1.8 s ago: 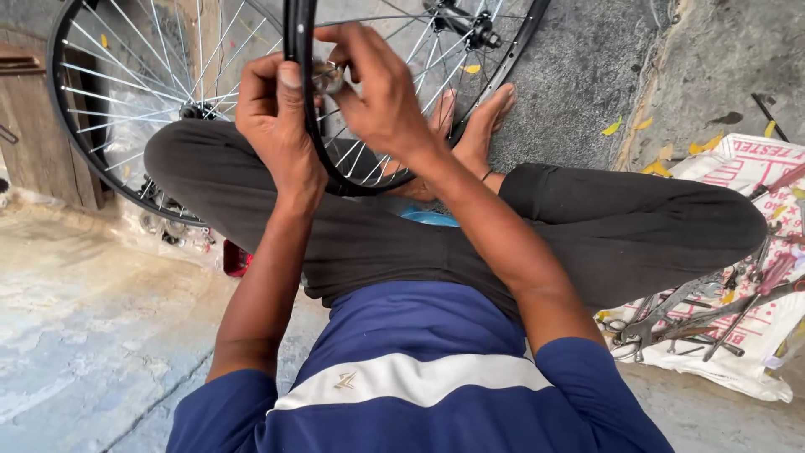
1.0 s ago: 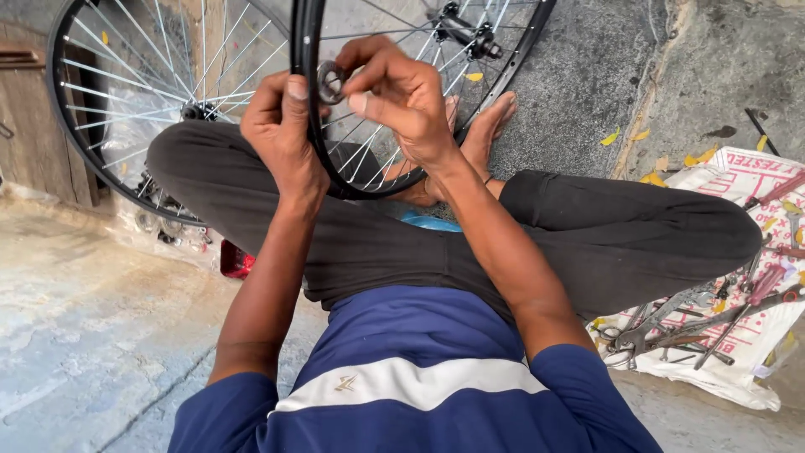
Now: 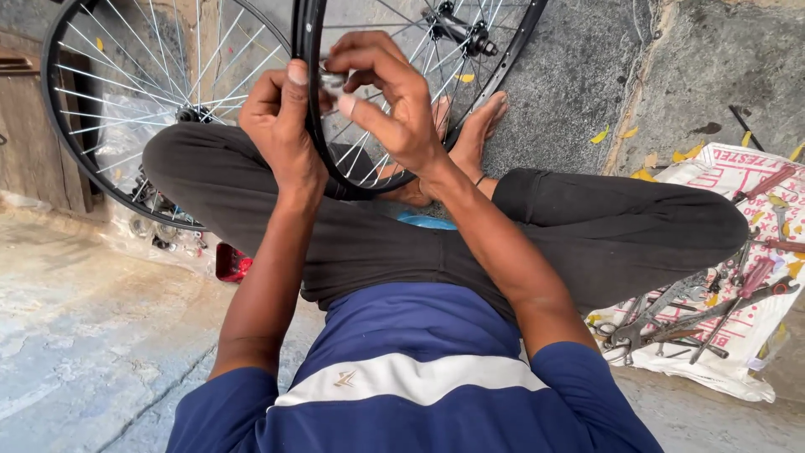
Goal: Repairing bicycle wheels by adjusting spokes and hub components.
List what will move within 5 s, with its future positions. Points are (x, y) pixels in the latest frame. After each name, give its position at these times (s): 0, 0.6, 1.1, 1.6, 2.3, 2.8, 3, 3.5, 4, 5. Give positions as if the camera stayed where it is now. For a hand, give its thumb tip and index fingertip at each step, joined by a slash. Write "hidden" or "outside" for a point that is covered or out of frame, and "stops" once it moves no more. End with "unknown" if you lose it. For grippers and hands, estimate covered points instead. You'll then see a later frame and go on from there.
round metal spoke wrench: (333, 81) (362, 85) (344, 101) (343, 96) (351, 90) (349, 87) (351, 85) (337, 91) (339, 94) (347, 86)
left hand: (294, 71)/(305, 100) (319, 75)/(330, 111) (313, 87)/(317, 80) (308, 82)/(317, 84) (312, 81)/(319, 96) (304, 79)/(321, 83) (318, 78)/(328, 71) (311, 46)/(330, 80) (299, 52)/(303, 72) (303, 65)/(312, 73)
right hand: (339, 105)/(327, 61) (373, 80)/(377, 41) (360, 114)/(348, 72) (348, 104)/(352, 65) (356, 113)/(352, 74) (347, 96)/(352, 78) (345, 95)/(354, 80) (362, 87)/(354, 69) (343, 124)/(333, 63) (353, 101)/(349, 64)

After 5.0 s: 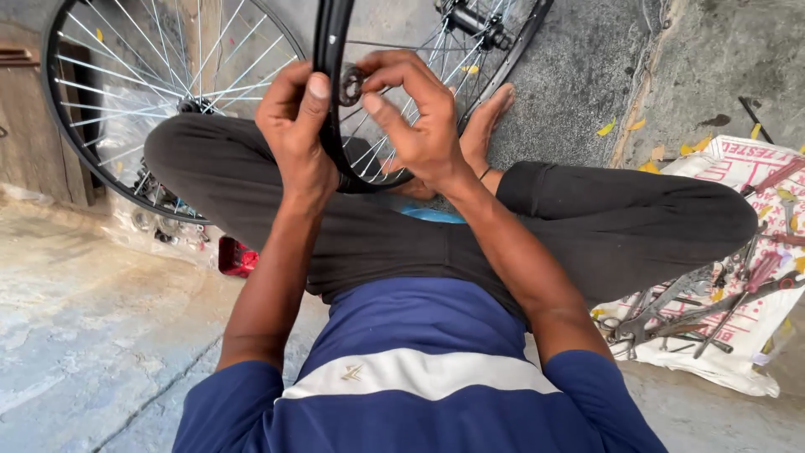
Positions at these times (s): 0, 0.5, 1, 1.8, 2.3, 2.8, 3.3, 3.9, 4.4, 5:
black-rimmed spoked bicycle wheel: (445, 53) (451, 55) (444, 60) (449, 62) (449, 60) (441, 61) (428, 67) (433, 70) (445, 75) (447, 69)
round metal spoke wrench: (350, 84) (353, 77) (351, 83) (347, 75) (351, 77) (339, 65) (384, 79) (354, 117) (357, 121) (359, 109)
left hand: (305, 63)/(314, 71) (321, 73)/(327, 74) (320, 78)/(335, 68) (322, 89)/(338, 81) (327, 84)/(343, 79) (305, 25)/(305, 68) (307, 64)/(325, 104) (324, 112)/(331, 145) (320, 110)/(330, 109) (323, 107)/(335, 114)
right hand: (356, 100)/(351, 63) (347, 81)/(355, 56) (356, 112)/(354, 68) (346, 91)/(356, 73) (345, 91)/(357, 74) (340, 92)/(348, 68) (370, 113)/(377, 95) (360, 136)/(355, 107) (353, 130)/(352, 73) (351, 132)/(350, 70)

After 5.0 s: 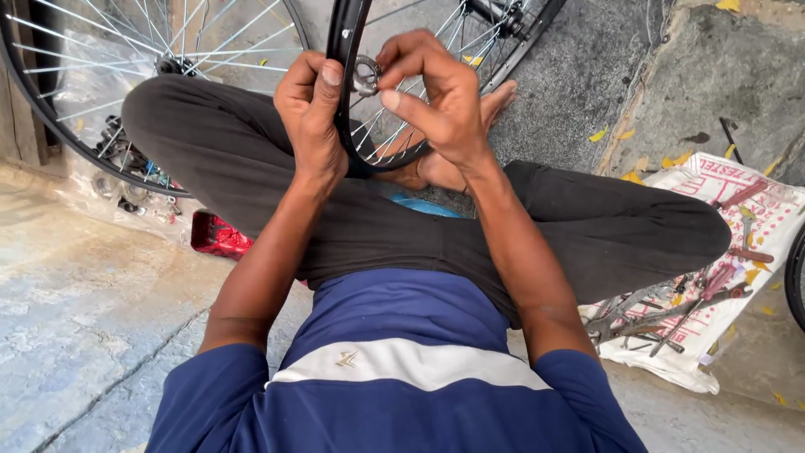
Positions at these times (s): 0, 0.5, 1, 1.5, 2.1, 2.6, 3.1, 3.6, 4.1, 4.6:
round metal spoke wrench: (366, 76) (371, 80) (370, 70) (370, 72) (398, 53) (351, 49) (339, 48) (335, 35) (342, 36) (352, 43)
left hand: (328, 67)/(337, 77) (343, 72)/(356, 74) (333, 51)/(346, 67) (340, 61)/(361, 57) (322, 26)/(321, 53) (304, 30)/(314, 49) (301, 25)/(312, 29) (302, 27)/(310, 29) (306, 26)/(313, 21) (317, 29)/(317, 12)
right hand: (354, 99)/(361, 30) (366, 89)/(374, 47) (367, 86)/(379, 74) (369, 82)/(382, 66) (385, 73)/(403, 54) (352, 76)/(350, 34) (340, 60)/outside (328, 48)/outside (340, 54)/outside (345, 48)/outside

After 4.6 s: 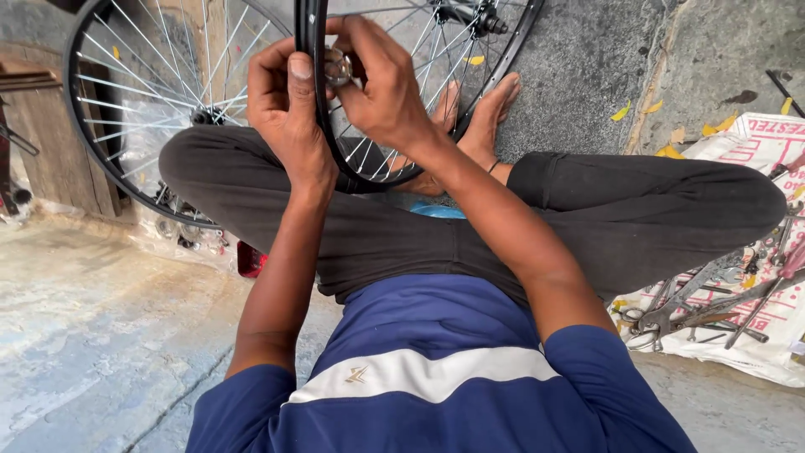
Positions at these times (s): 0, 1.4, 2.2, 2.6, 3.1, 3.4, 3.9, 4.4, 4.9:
round metal spoke wrench: (336, 68) (355, 78) (357, 55) (352, 64) (359, 60) (359, 62) (352, 70) (355, 71) (348, 65)
left hand: (297, 61)/(300, 46) (310, 63)/(322, 68) (312, 62)/(318, 48) (315, 65)/(323, 59) (316, 58)/(325, 63) (317, 60)/(327, 42) (315, 64)/(327, 67) (312, 61)/(323, 67) (308, 66)/(319, 69)
right hand: (331, 73)/(326, 30) (355, 87)/(359, 53) (376, 67)/(369, 39) (350, 74)/(353, 45) (359, 90)/(350, 46) (355, 75)/(350, 41) (359, 83)/(348, 32) (344, 75)/(353, 45) (358, 81)/(348, 32)

